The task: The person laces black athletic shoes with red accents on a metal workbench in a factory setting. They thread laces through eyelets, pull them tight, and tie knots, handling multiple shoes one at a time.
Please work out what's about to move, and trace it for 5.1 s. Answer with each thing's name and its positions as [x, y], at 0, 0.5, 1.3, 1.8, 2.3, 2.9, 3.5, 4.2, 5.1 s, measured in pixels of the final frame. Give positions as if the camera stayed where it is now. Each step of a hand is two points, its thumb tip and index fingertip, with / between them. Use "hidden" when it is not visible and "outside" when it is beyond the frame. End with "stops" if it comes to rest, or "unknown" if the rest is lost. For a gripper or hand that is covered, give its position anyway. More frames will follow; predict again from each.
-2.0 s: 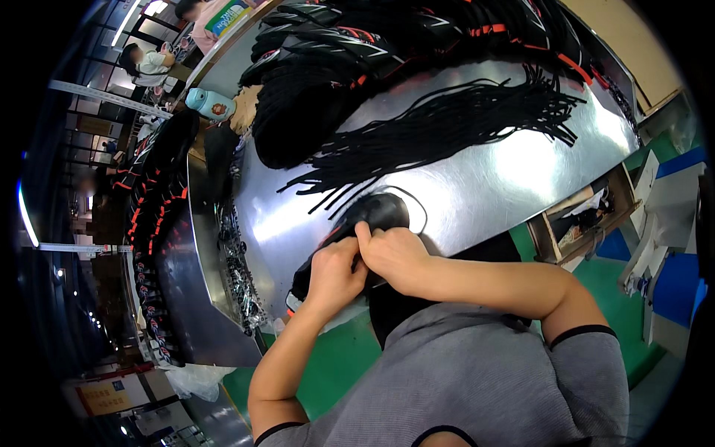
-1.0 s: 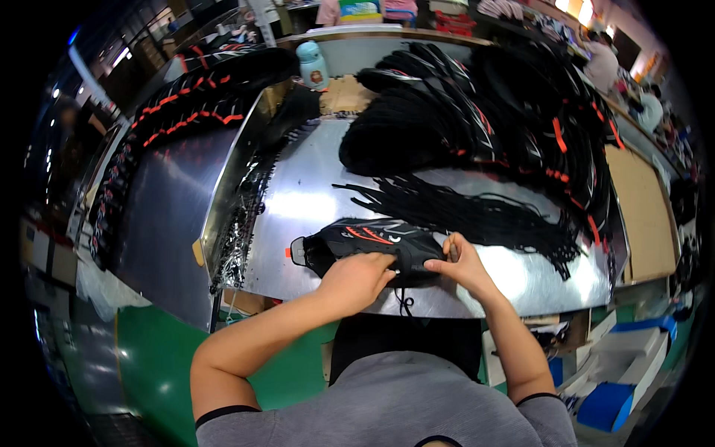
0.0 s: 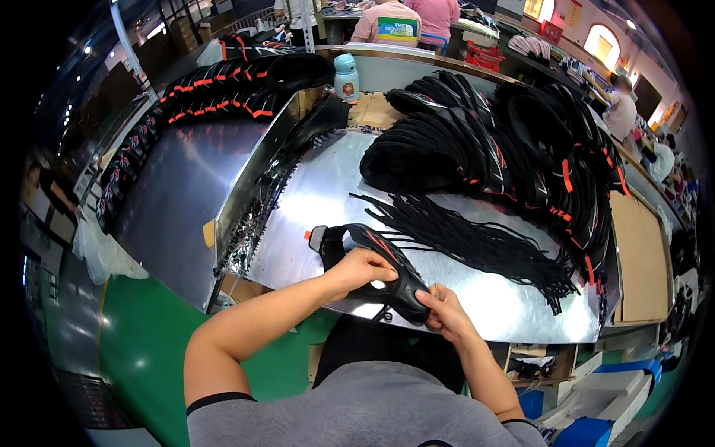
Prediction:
black shoe upper with red accents: [380, 259] [387, 269] [403, 270] [414, 270] [406, 267] [403, 266] [412, 267] [407, 269] [403, 272]
black shoelace: [384, 311] [383, 310] [302, 234] [393, 239] [384, 234] [386, 246] [389, 241] [389, 243] [384, 246]
small metal lacing hook tool: [445, 288] [441, 296] [472, 289] [478, 283] [441, 274] [457, 272] [472, 270] [456, 282] [462, 286]
left hand: [392, 276]/[391, 278] [382, 275]/[379, 273] [233, 178]/[234, 177] [366, 229]/[366, 227] [355, 229]/[354, 230] [367, 243]/[366, 243] [352, 217]/[354, 225] [345, 200]/[352, 208] [337, 209]/[346, 215]
right hand: [416, 290]/[431, 298] [417, 290]/[433, 297] [450, 291]/[464, 294] [456, 286]/[470, 285] [426, 279]/[443, 279] [427, 270]/[444, 267] [459, 263]/[458, 266] [435, 285]/[441, 275] [438, 283]/[451, 276]

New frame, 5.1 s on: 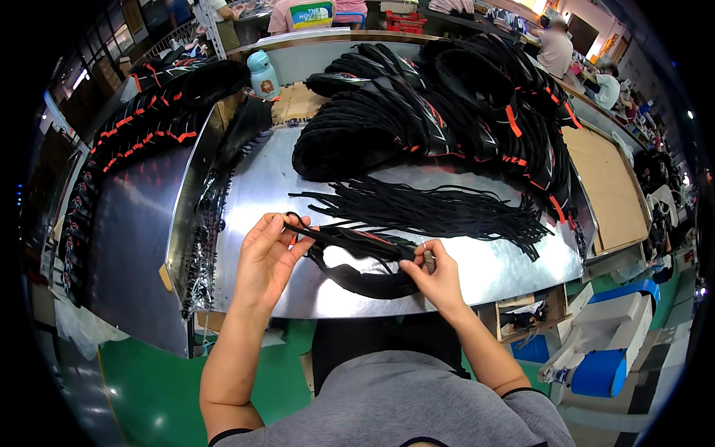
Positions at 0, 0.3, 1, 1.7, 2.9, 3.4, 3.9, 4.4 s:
black shoe upper with red accents: [364, 261] [362, 261] [365, 262] [355, 256] [375, 267] [373, 269] [382, 274] [382, 256]
black shoelace: [335, 241] [337, 242] [341, 249] [313, 236] [386, 256] [386, 260] [391, 252] [390, 268]
small metal lacing hook tool: [429, 259] [413, 261] [421, 252] [392, 244] [408, 237] [397, 238] [404, 231] hidden
left hand: [274, 218]/[285, 222] [276, 220]/[287, 226] [277, 227]/[284, 234] [249, 210]/[257, 212] [384, 245]/[376, 243] [378, 250]/[374, 259] [387, 255]/[380, 267] [391, 286]/[384, 297]
right hand: [403, 263]/[415, 252] [402, 265]/[408, 252] [404, 254]/[408, 248] [394, 249]/[398, 244] [395, 241]/[396, 245] [394, 240]/[397, 239] [400, 235]/[402, 240] [399, 259]/[403, 249]

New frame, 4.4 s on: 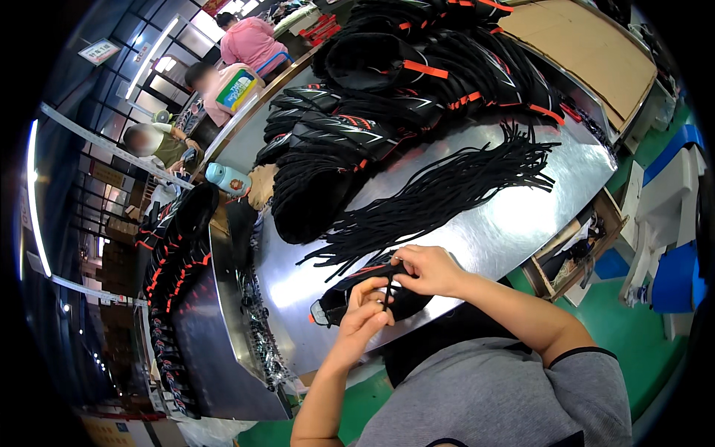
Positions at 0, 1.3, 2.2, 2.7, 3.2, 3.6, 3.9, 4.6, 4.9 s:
black shoe upper with red accents: [374, 286] [350, 299] [354, 298] [373, 297] [367, 290] [368, 290] [373, 289] [377, 294] [395, 305]
black shoelace: [388, 293] [405, 297] [415, 313] [390, 294] [409, 304] [415, 302] [412, 303] [411, 292] [417, 264]
small metal lacing hook tool: hidden [403, 261] [406, 257] [406, 260] [405, 264] [423, 258] [419, 262] [423, 243] [436, 229]
left hand: [385, 314]/[389, 323] [389, 276]/[363, 260] [394, 274]/[379, 254] [376, 304]/[380, 274] [383, 281]/[375, 267] [389, 282]/[377, 267] [395, 313]/[387, 301] [400, 315]/[392, 307] [386, 284]/[401, 313]
right hand: [398, 276]/[399, 264] [397, 264]/[401, 259] [399, 262]/[402, 255] [397, 273]/[396, 263] [397, 267]/[401, 262] [407, 262]/[410, 259] [402, 266]/[395, 261] [411, 263]/[402, 251] [417, 244]/[409, 231]

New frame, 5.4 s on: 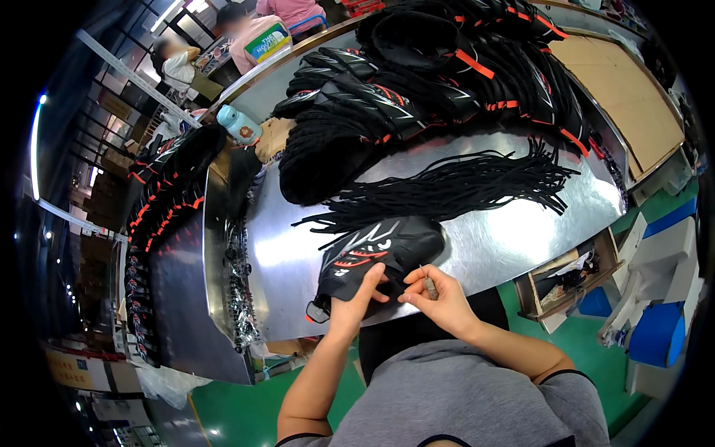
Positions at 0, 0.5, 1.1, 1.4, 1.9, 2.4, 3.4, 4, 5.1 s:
black shoe upper with red accents: [371, 257] [375, 261] [369, 276] [358, 255] [361, 276] [358, 280] [355, 270] [351, 274] [354, 267]
black shoelace: [398, 288] [406, 296] [398, 301] [395, 303] [388, 289] [384, 282] [363, 278] [364, 279] [387, 293]
small metal lacing hook tool: [430, 287] [406, 278] [388, 257] [380, 247] [368, 233] [372, 251] [379, 290] [383, 312] [389, 266]
left hand: [379, 267]/[378, 265] [384, 277]/[376, 273] [382, 286]/[386, 288] [349, 258]/[368, 272] [353, 262]/[359, 267] [334, 274]/[343, 272] [359, 296]/[346, 291] [351, 295]/[342, 289] [366, 291]/[360, 283]
right hand: [404, 294]/[408, 281] [406, 281]/[409, 266] [400, 289]/[402, 270] [398, 280]/[398, 269] [374, 243]/[373, 233] [372, 242]/[373, 235] [378, 294]/[379, 281] [374, 319]/[367, 313] [370, 275]/[372, 275]

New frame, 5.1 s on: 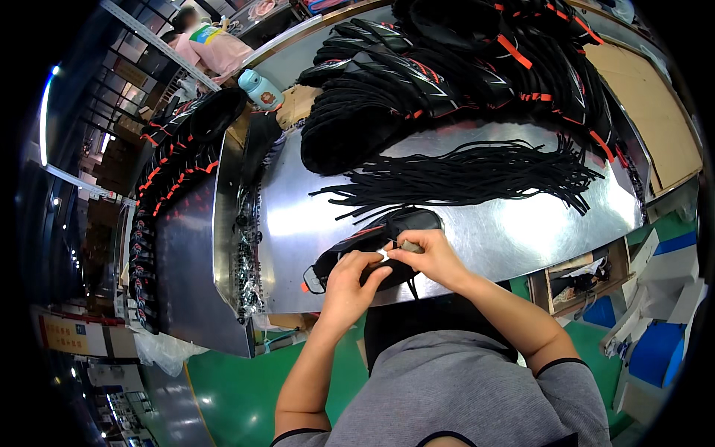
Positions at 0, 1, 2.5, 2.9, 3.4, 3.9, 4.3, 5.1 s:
black shoe upper with red accents: [373, 244] [374, 246] [411, 258] [388, 264] [393, 254] [394, 255] [393, 252] [401, 250]
black shoelace: [404, 274] [397, 262] [447, 218] [409, 270] [412, 277] [415, 276] [409, 283] [422, 275]
small metal lacing hook tool: [410, 246] hidden [495, 157] [427, 239] [419, 259] [418, 256] hidden hidden
left hand: [384, 270]/[378, 260] [393, 279]/[388, 267] [398, 291]/[397, 280] [394, 265]/[378, 246] [402, 269]/[384, 259] [403, 270]/[387, 260] [394, 278]/[389, 260] [408, 266]/[391, 256]
right hand: [390, 254]/[391, 253] [402, 266]/[410, 264] [461, 174]/[460, 163] [406, 250]/[406, 248] [422, 266]/[427, 254] [424, 265]/[430, 255] [415, 274]/[415, 250] [426, 262]/[433, 254]

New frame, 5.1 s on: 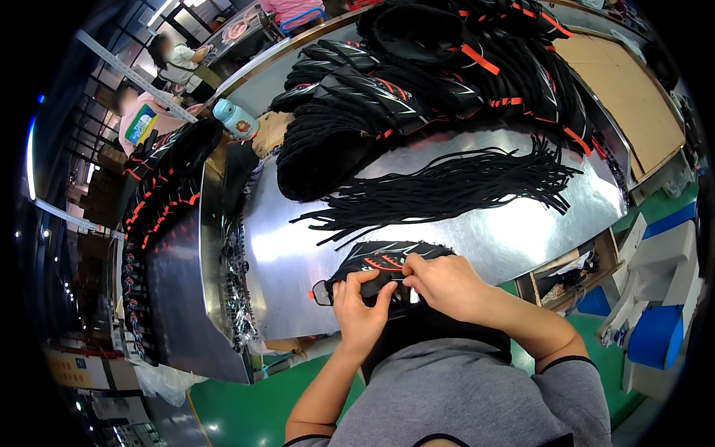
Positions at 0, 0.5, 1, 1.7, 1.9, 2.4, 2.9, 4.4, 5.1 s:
black shoe upper with red accents: [382, 270] [383, 273] [392, 273] [398, 262] [394, 256] [371, 235] [376, 260] [381, 263] [364, 265]
black shoelace: [404, 293] [403, 287] [402, 281] [405, 272] [411, 267] [375, 244] [414, 274] [397, 275] [381, 285]
small metal lacing hook tool: hidden hidden hidden [451, 267] [436, 282] [440, 258] [430, 279] [407, 282] hidden
left hand: [390, 285]/[373, 277] [386, 295]/[384, 282] [383, 274]/[370, 258] [389, 305]/[383, 290] [403, 290]/[396, 280] [385, 272]/[384, 267] [385, 285]/[385, 272] [393, 294]/[389, 291] [378, 303]/[383, 294]
right hand: [407, 281]/[413, 272] [402, 285]/[398, 267] [419, 249]/[418, 242] [434, 279]/[444, 268] [433, 289]/[438, 280] [416, 276]/[419, 271] [416, 291]/[414, 284] [412, 284]/[419, 272] [399, 291]/[398, 284]

